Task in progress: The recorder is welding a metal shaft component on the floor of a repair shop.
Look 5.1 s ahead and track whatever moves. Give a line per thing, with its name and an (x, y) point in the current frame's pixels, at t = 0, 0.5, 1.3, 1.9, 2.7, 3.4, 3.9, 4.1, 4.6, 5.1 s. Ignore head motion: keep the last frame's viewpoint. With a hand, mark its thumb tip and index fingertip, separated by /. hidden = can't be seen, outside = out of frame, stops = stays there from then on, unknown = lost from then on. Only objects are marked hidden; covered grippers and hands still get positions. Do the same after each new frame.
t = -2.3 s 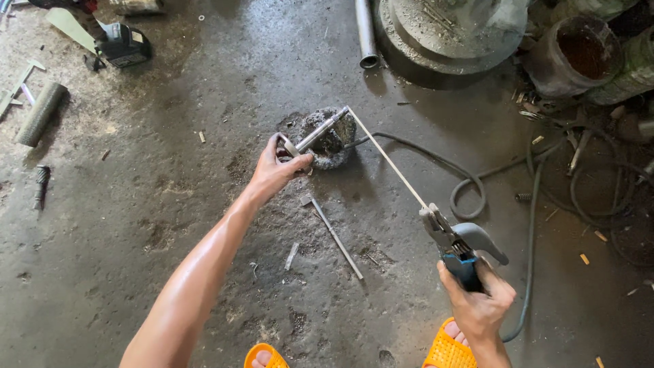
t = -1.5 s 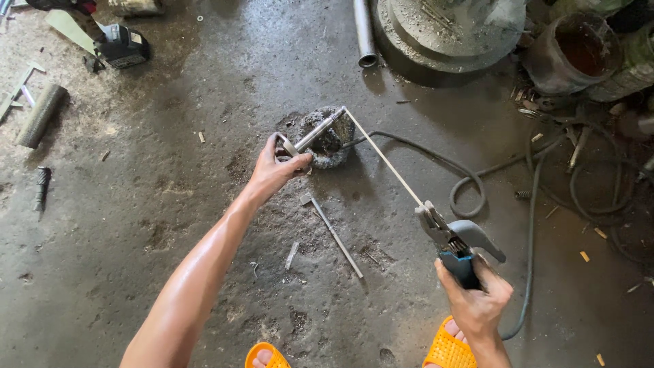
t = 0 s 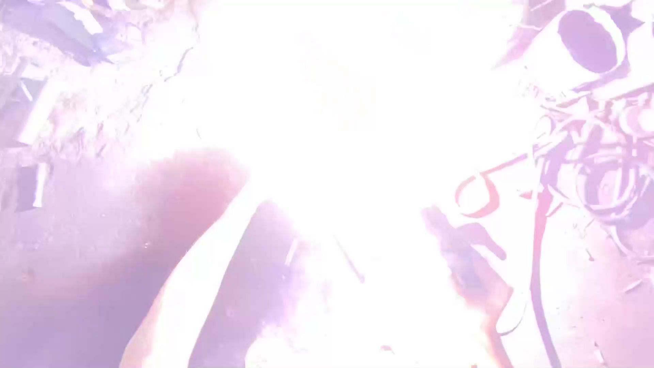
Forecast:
blue electrode holder with welding rod: (458, 254) (455, 251) (454, 249) (455, 247) (454, 248) (451, 245) stops
left hand: (305, 158)/(288, 145) (308, 154)/(292, 140) (306, 159)/(291, 150) (300, 140)/(296, 140) (298, 140)/(297, 141) (297, 138)/(296, 138) (296, 139)/(297, 138) (291, 135)/(298, 143) (287, 131)/(303, 145) (287, 133)/(304, 149)
right hand: (449, 267)/(459, 261) (442, 263)/(454, 258) (442, 263)/(455, 255) (441, 261)/(455, 254) (442, 259)/(453, 256) (437, 257)/(450, 253) (449, 259)/(454, 245) (439, 257)/(451, 250) (435, 257)/(448, 252) (436, 257)/(446, 248)

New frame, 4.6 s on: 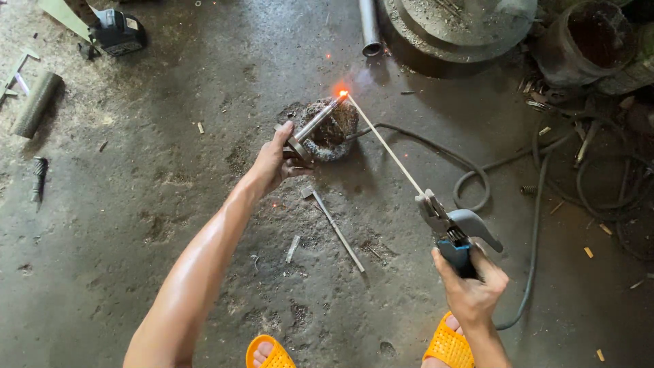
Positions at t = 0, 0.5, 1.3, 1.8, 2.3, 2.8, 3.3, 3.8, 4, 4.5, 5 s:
left hand: (289, 124)/(306, 139) (289, 126)/(306, 143) (290, 123)/(306, 142) (285, 121)/(304, 147) (279, 118)/(294, 136) (294, 122)/(306, 139) (294, 121)/(304, 145) (298, 133)/(302, 154) (292, 122)/(303, 146) stops

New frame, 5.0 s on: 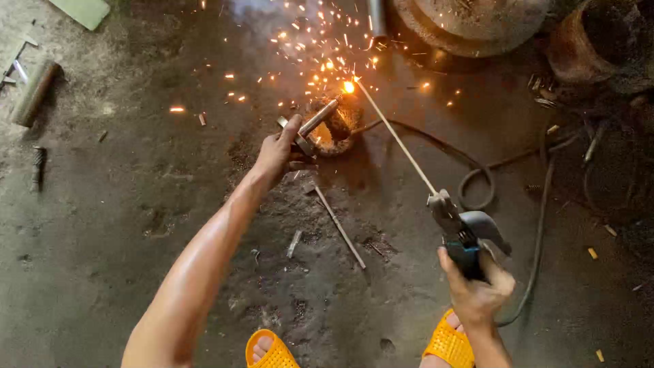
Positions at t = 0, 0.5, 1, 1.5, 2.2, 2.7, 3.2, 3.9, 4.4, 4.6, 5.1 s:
steel shaft with round flange: (312, 122) (313, 125) (312, 126) (310, 124) (312, 129) (309, 127) (275, 137) (281, 213) (300, 210) stops
blue electrode holder with welding rod: (462, 244) (455, 243) (454, 242) (454, 241) (452, 242) (473, 234) (437, 216) (402, 201) stops
small steel chipping hammer: (339, 227) (339, 227) (339, 227) (339, 227) (339, 227) (339, 227) (339, 227) (319, 204) (302, 173) (303, 173) (297, 168)
left hand: (295, 118)/(306, 146) (289, 114)/(304, 146) (287, 114)/(311, 143) (284, 114)/(300, 147) (288, 117)/(313, 145) (283, 117)/(298, 149) (251, 133)/(256, 134) (282, 221)/(271, 223) (300, 215)/(287, 225) (306, 213)/(286, 222) (294, 207)/(292, 223)
right hand: (446, 254)/(461, 245) (438, 255)/(450, 250) (439, 254)/(452, 252) (438, 255)/(452, 246) (438, 255)/(452, 254) (461, 254)/(474, 238) (432, 247)/(451, 229) (388, 236)/(387, 226) (341, 192)/(336, 184) (338, 192)/(333, 187) (330, 187)/(325, 184)

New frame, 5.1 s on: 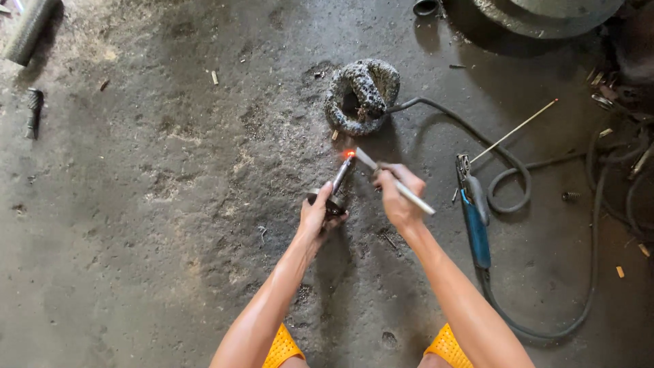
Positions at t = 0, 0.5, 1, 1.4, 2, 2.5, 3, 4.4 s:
left hand: (330, 182)/(323, 195) (331, 183)/(321, 196) (337, 186)/(319, 198) (347, 189)/(315, 190) (354, 199)/(315, 185) (354, 199)/(314, 185) (353, 196)/(315, 187) (307, 179)/(317, 195)

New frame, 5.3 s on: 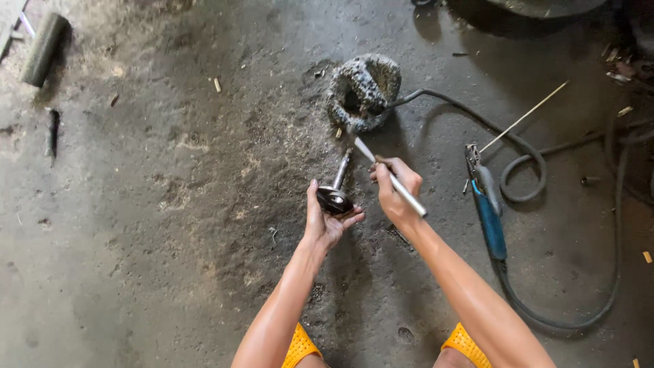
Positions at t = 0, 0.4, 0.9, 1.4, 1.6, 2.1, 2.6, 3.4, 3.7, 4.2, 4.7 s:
steel shaft with round flange: (338, 182) (324, 191) (330, 232) (322, 169) (323, 97) (356, 80) stops
blue electrode holder with welding rod: (482, 195) (482, 195) (521, 229) (506, 210) (504, 205) (643, 255) (588, 246) (562, 265) (557, 265) (556, 263) (552, 259)
small steel chipping hammer: (389, 177) (401, 192) (428, 264) stops
left hand: (313, 179)/(340, 195) (294, 189)/(328, 200) (302, 211)/(357, 223) (292, 167)/(307, 184) (305, 101)/(302, 110) (362, 113)/(321, 63) (360, 98)/(338, 87) (346, 79)/(335, 80) (345, 82)/(337, 90) stops
right hand: (381, 162)/(373, 162) (388, 185)/(380, 169) (506, 278)/(506, 266) (491, 242)/(514, 228) (500, 237)/(516, 228) (585, 277)/(608, 258) (531, 247)/(552, 237) (514, 260)/(530, 257) (510, 260)/(528, 256) (509, 257)/(525, 255) (506, 255)/(522, 252)

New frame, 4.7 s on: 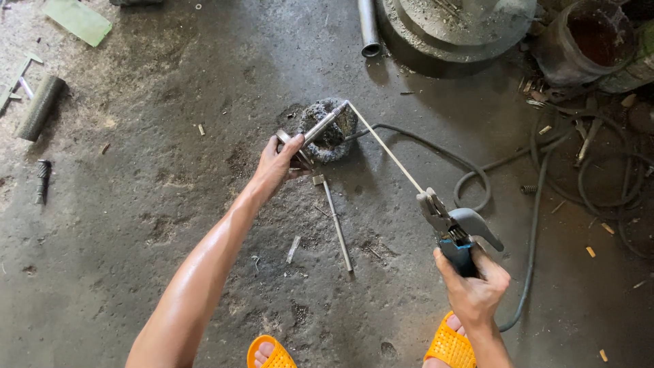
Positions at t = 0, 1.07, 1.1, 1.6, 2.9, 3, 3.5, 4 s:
left hand: (299, 137)/(295, 146) (300, 137)/(295, 147) (299, 137)/(296, 147) (300, 138)/(296, 146) (297, 139)/(294, 147) (297, 139)/(294, 148) (293, 137)/(295, 142) (285, 128)/(306, 154)

